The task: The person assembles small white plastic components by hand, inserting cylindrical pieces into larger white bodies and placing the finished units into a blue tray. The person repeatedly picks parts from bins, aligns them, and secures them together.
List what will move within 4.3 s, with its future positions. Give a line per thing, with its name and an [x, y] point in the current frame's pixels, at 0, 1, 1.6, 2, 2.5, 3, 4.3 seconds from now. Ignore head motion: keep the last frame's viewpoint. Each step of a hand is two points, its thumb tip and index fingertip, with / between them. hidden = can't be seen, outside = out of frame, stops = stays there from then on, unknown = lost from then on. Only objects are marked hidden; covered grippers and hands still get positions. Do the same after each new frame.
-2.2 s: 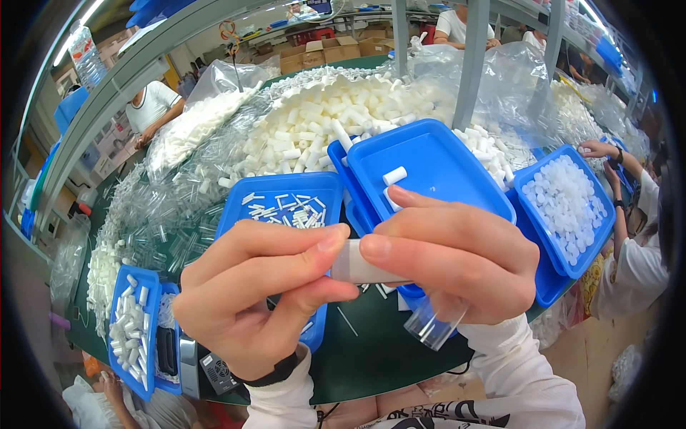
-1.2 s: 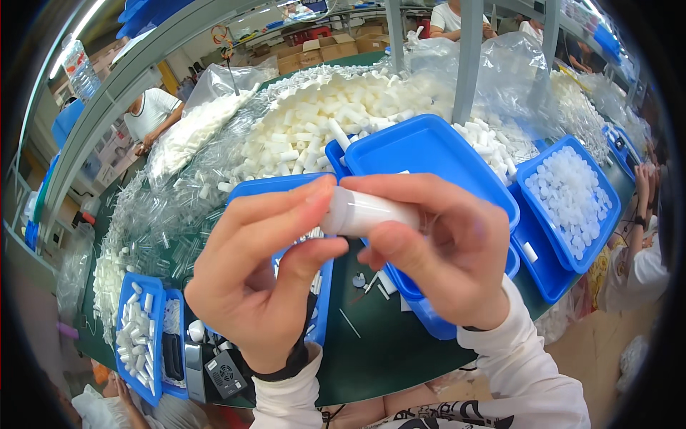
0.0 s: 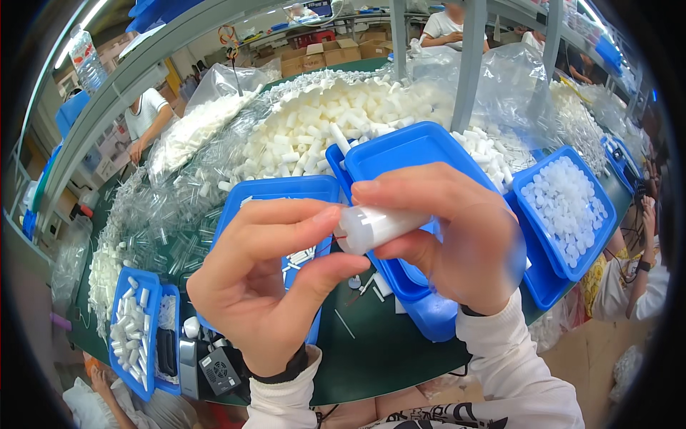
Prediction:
capped clear cartridge with white filling: [381, 225] [358, 205] [367, 206] [422, 269] [525, 389] [527, 422] hidden
clear plastic tube: hidden [431, 176] [427, 178] [481, 246] [562, 361] hidden hidden
left hand: [362, 275]/[320, 218] [334, 221]/[307, 180] [362, 255]/[330, 166] [390, 302]/[413, 224] [500, 422]/[542, 354] outside/[552, 406] [263, 204]/[257, 184]
right hand: [376, 263]/[374, 193] [383, 194]/[345, 205] [392, 184]/[347, 193] [461, 264]/[400, 257] [544, 378]/[509, 357] [547, 405]/[514, 401] [601, 320]/[592, 327]

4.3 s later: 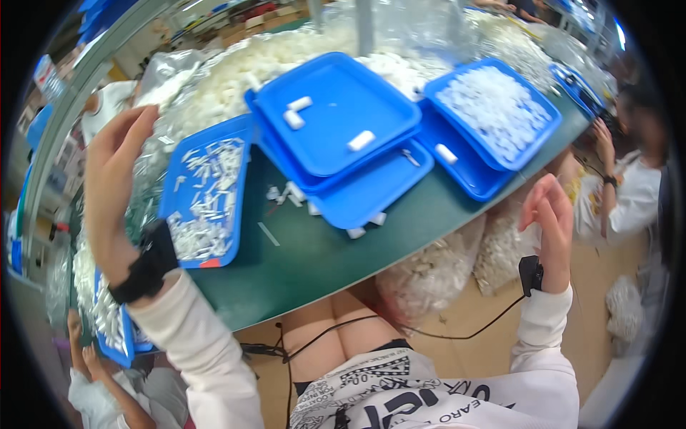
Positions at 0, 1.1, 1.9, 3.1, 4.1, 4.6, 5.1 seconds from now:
clear plastic tube: hidden [264, 147] [274, 130] hidden [245, 94] [249, 79] [253, 87]
white foam cylinder: [300, 104] [300, 104] [300, 104] [300, 104] [208, 107] [202, 104] [205, 111]
thin white rod with red wires: hidden hidden hidden [153, 156] [174, 143] [179, 129] [177, 127]
left hand: [146, 122]/[150, 119] [200, 219]/[184, 216] [213, 165]/[215, 158] [145, 164]/[137, 155] [168, 157]/[151, 142] [171, 140]/[151, 130] [164, 145]/[147, 130]
right hand: [540, 190]/[534, 203] [250, 168]/[283, 142] [255, 151]/[292, 132] [269, 95]/[284, 94] [223, 133]/[203, 102] [217, 125]/[205, 90] [219, 134]/[214, 93]

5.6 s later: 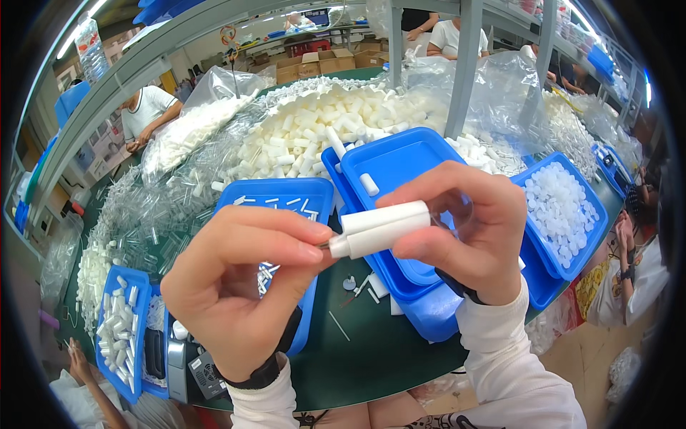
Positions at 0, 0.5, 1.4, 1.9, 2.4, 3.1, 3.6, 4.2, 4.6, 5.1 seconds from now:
clear plastic tube: [452, 216] [473, 253] [454, 225] [422, 227] [422, 223] [394, 222] [381, 227] [380, 225] [376, 218] [382, 238]
white foam cylinder: [387, 228] [396, 252] [386, 229] [322, 239] [333, 229] [318, 237] [316, 239] [355, 226] [355, 218] [359, 240]
thin white rod with red wires: [339, 247] [346, 258] [366, 250] [378, 245] [383, 217] [364, 229] [341, 230] [308, 232] [307, 218] [310, 243]
left hand: [324, 250]/[302, 250] [326, 260]/[319, 249] [353, 259]/[327, 232] [306, 266]/[283, 207] [340, 251]/[300, 240] [328, 251]/[314, 216] [324, 261]/[312, 215] [320, 242]/[304, 202] [291, 233]/[274, 209] [297, 253]/[286, 228]
right hand: [384, 269]/[394, 205] [394, 308]/[409, 225] [375, 264]/[392, 210] [420, 261]/[412, 196] [385, 252]/[390, 201] [374, 244]/[368, 212] [369, 246]/[364, 216] [371, 254]/[365, 200] [373, 251]/[366, 191] [370, 263]/[372, 212]

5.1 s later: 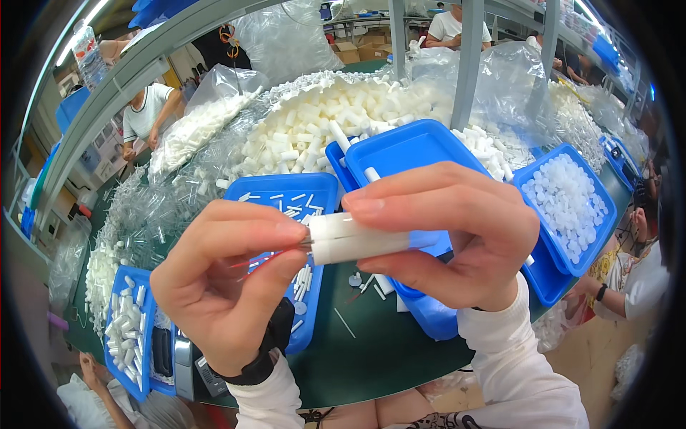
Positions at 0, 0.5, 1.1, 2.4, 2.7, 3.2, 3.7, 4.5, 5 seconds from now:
clear plastic tube: [381, 236] [378, 231] [376, 205] [372, 191] [391, 170] [398, 174] [481, 181] [385, 213] [327, 231]
white foam cylinder: [359, 237] [357, 232] [349, 206] [361, 190] [382, 168] [390, 173] [487, 178] [388, 211] [329, 230]
thin white rod with red wires: [305, 242] [306, 236] [292, 205] [279, 185] [228, 174] [167, 278] [156, 291] [222, 306] [248, 274]
left hand: [294, 252]/[280, 227] [297, 246]/[288, 220] [279, 217]/[262, 191] [218, 180]/[234, 171] [192, 174]/[203, 159] [141, 264]/[141, 217] [148, 297]/[157, 263] [210, 314]/[214, 299] [230, 283]/[250, 274]
right hand: [369, 262]/[368, 209] [367, 254]/[366, 213] [372, 244]/[383, 181] [385, 220]/[376, 178] [403, 196]/[396, 161] [416, 206]/[403, 163] [468, 196]/[459, 182] [303, 307]/[306, 292] [302, 245]/[299, 226]

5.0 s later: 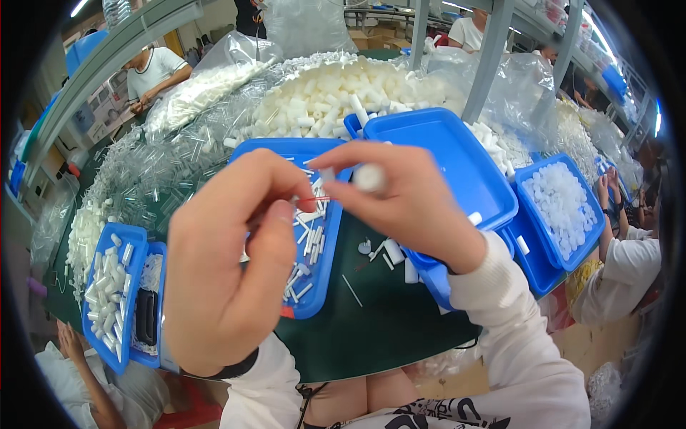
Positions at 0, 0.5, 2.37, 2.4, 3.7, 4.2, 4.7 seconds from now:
clear plastic tube: [367, 180] [495, 180] [480, 186] [485, 184] [492, 173] [490, 174] [487, 186]
white foam cylinder: [369, 179] [505, 181] [487, 188] [494, 186] [501, 173] [496, 176] [490, 186]
thin white rod with red wires: [300, 202] [400, 190] [373, 191] [376, 192] [423, 184] [403, 170] [401, 173]
round translucent cap: [327, 177] [441, 166] [412, 178] [419, 177] [432, 184] [418, 167] [404, 183]
left hand: [279, 210]/[300, 205] [363, 197]/[374, 195] [375, 195]/[393, 173] [374, 193]/[391, 167] [392, 188]/[406, 165] [370, 182]/[391, 146] [391, 205]/[398, 147]
right hand: [339, 192]/[338, 172] [447, 196]/[442, 139] [416, 218]/[424, 162] [420, 219]/[428, 160] [429, 225]/[434, 169] [415, 200]/[432, 152] [414, 218]/[430, 155]

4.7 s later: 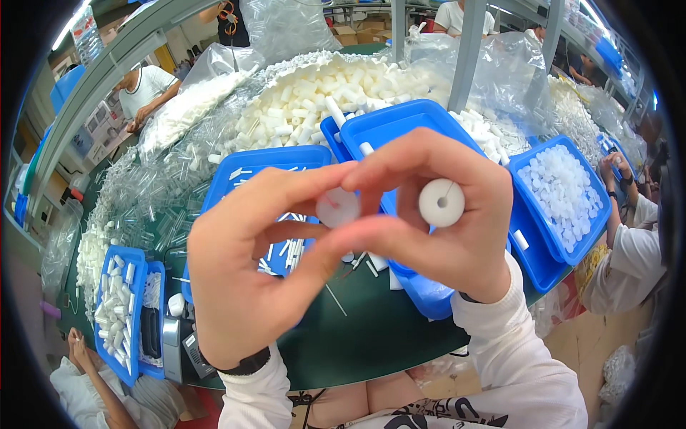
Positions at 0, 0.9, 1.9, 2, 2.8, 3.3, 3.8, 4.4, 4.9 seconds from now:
clear plastic tube: [437, 203] [410, 187] [400, 188] [399, 190] [397, 199] [394, 204] [406, 193] [391, 193] [395, 192]
white foam cylinder: [442, 203] [400, 189] [384, 191] [383, 193] [386, 202] [382, 207] [394, 197] [381, 196] [387, 195]
thin white rod with red wires: [331, 198] [319, 208] [330, 208] [331, 210] [326, 215] [331, 217] [339, 217] [319, 213] [344, 207]
round translucent cap: [338, 208] [260, 224] [307, 206] [310, 207] [300, 221] [313, 227] [312, 230] [291, 226] [327, 218]
left hand: [330, 230]/[332, 167] [281, 245]/[255, 182] [318, 228]/[285, 166] [321, 231]/[288, 173] [325, 246]/[275, 174] [347, 270]/[293, 185] [330, 270]/[285, 187] [335, 250]/[310, 174] [335, 244]/[302, 194]
right hand: [347, 247]/[365, 173] [368, 215]/[346, 167] [388, 235]/[392, 163] [388, 236]/[392, 166] [401, 244]/[418, 189] [393, 239]/[413, 194] [443, 169]/[399, 168] [419, 118]/[392, 199] [434, 107]/[400, 200]

